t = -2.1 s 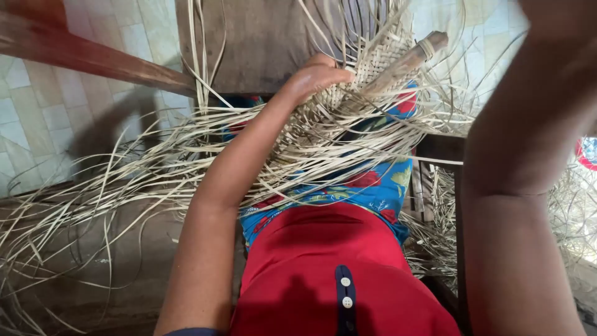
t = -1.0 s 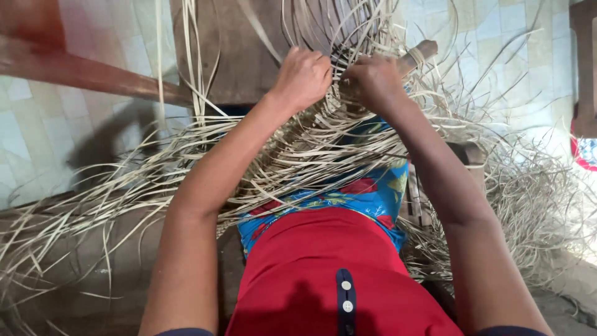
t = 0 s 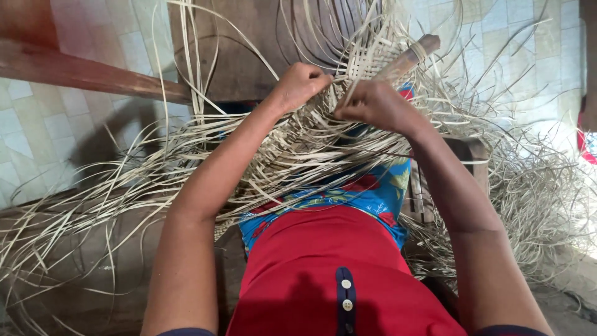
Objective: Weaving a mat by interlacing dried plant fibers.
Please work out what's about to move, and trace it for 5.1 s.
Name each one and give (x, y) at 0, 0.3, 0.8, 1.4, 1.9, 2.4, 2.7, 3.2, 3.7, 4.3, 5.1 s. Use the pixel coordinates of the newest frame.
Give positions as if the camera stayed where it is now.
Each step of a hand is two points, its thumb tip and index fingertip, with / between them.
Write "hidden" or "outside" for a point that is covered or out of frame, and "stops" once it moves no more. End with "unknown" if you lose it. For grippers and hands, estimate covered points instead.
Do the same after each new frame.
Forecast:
partly woven fiber mat on a wooden stick: (312, 121) (312, 123) (315, 125) (317, 122) (317, 121) (319, 120) (319, 120) (320, 117) (324, 114) (325, 122) (323, 119)
left hand: (329, 79)/(323, 93) (332, 81)/(331, 88) (337, 84)/(333, 93) (343, 77)/(327, 94) (345, 84)/(337, 86) (343, 84)/(347, 82) (346, 77)/(335, 89) (342, 75)/(345, 79) (344, 79)/(339, 85) (345, 86)/(347, 70) (344, 78)/(340, 59)
right hand: (337, 111)/(339, 113) (342, 93)/(348, 92) (358, 43)/(361, 53) (340, 104)/(339, 106) (349, 90)/(354, 94) (357, 70)/(359, 78) (365, 44)/(372, 56) (363, 62)/(369, 72) (416, 54)/(433, 38) (356, 73)/(350, 77) (302, 65)/(274, 41)

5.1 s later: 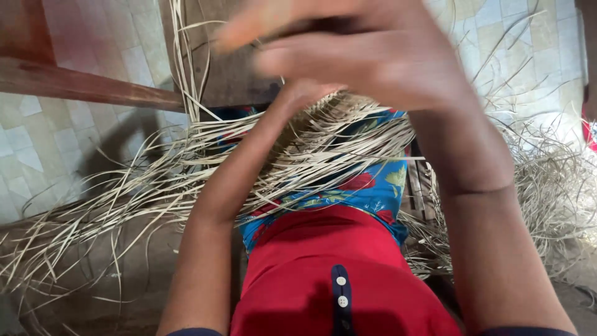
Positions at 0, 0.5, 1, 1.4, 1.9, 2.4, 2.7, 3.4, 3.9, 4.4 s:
partly woven fiber mat on a wooden stick: (315, 121) (297, 124) (293, 127) (300, 122) (305, 128) (303, 123) (305, 123) (307, 129) (311, 124) (312, 124)
left hand: (333, 79)/(329, 61) (178, 129)/(179, 116) (88, 239)/(78, 232) (285, 95)/(283, 88) (318, 84)/(313, 92) (324, 80)/(314, 89) (321, 80)/(320, 91) (332, 92)/(327, 96) (331, 85)/(322, 99) (343, 87)/(333, 99)
right hand: (265, 68)/(239, 46) (326, 66)/(328, 72) (343, 89)/(352, 104) (340, 107)/(347, 111) (337, 80)/(334, 84) (329, 112)/(328, 114) (334, 97)/(342, 95) (349, 43)/(350, 62) (347, 67)/(352, 81) (352, 99)/(357, 98)

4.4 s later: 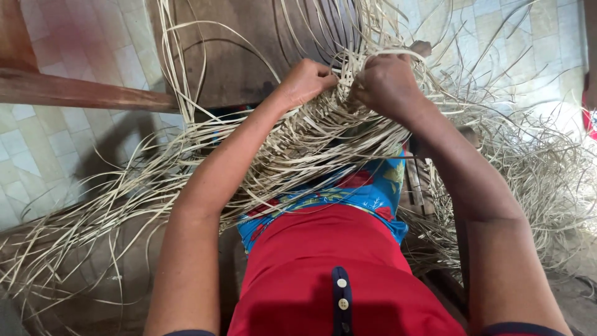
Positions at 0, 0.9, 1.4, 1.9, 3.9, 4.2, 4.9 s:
partly woven fiber mat on a wooden stick: (310, 119) (317, 122) (317, 124) (305, 111) (280, 109) (284, 109) (286, 107)
left hand: (340, 81)/(330, 94) (342, 85)/(338, 90) (344, 87)/(338, 97) (311, 65)/(315, 73) outside (300, 46)/(287, 76) (302, 49)/(286, 69)
right hand: (349, 93)/(355, 92) (346, 60)/(369, 79) (353, 93)/(358, 105) (464, 53)/(448, 22) (306, 88)/(305, 81) (306, 91)/(305, 89) (307, 92)/(306, 88)

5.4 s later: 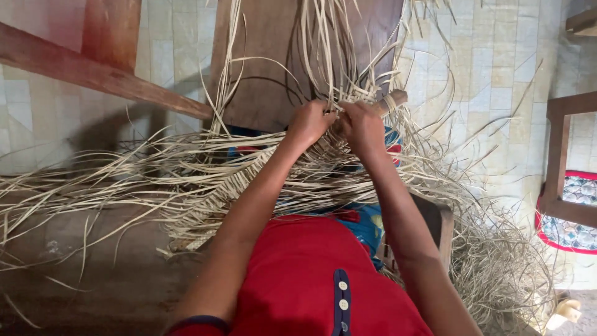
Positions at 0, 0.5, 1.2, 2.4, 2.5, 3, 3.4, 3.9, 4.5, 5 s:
left hand: (337, 115)/(335, 110) (339, 122)/(333, 122) (341, 120)/(320, 119) (325, 121)/(320, 127) (325, 121)/(322, 128) (329, 123)/(329, 126) (332, 124)/(327, 127) (334, 121)/(336, 123) (334, 115)/(330, 123) (335, 118)/(324, 126)
right hand: (339, 115)/(338, 109) (338, 115)/(340, 107) (340, 57)/(338, 70) (336, 109)/(335, 112) (341, 114)/(340, 117) (345, 120)/(348, 124) (340, 128)/(343, 142) (346, 111)/(349, 116) (346, 116)/(350, 124) (375, 120)/(376, 109)

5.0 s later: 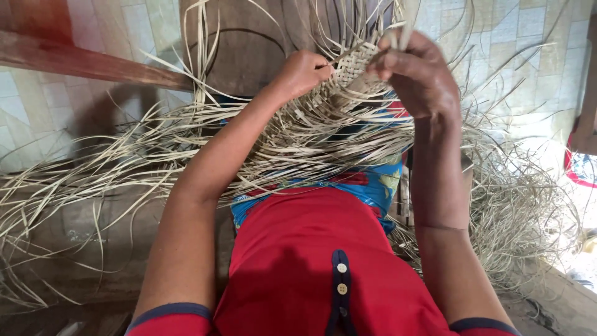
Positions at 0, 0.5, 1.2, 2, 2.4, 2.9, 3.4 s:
left hand: (331, 69)/(320, 80) (336, 69)/(333, 73) (335, 78)/(336, 73) (340, 66)/(338, 75) (340, 71)/(332, 73) (337, 71)/(337, 68) (342, 71)/(342, 71)
right hand: (374, 62)/(374, 47) (342, 80)/(351, 85) (343, 54)/(355, 61) (348, 85)/(349, 88) (437, 59)/(444, 44) (355, 70)/(348, 79) (353, 70)/(353, 70)

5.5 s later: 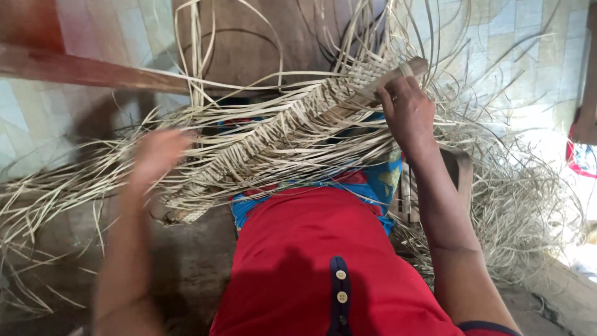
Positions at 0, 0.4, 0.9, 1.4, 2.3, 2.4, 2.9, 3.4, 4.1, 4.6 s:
partly woven fiber mat on a wooden stick: (294, 119) (315, 115) (315, 111) (308, 115) (314, 116) (315, 114) (314, 113) (314, 115) (315, 112) (315, 110)
left hand: (174, 145)/(174, 150) (337, 73)/(325, 89) (324, 76)/(314, 86) (329, 76)/(326, 87) (337, 79)/(334, 84) (337, 79)/(337, 83) (346, 78)/(342, 84) (343, 82)/(342, 81) (342, 68)/(344, 71) (345, 71)/(336, 80)
right hand: (378, 89)/(388, 93) (395, 100)/(398, 103) (477, 94)/(473, 89) (344, 81)/(345, 84) (364, 33)/(368, 50) (358, 40)/(361, 54) (352, 92)/(359, 93) (360, 49)/(367, 66) (356, 64)/(357, 67) (441, 97)/(430, 85)

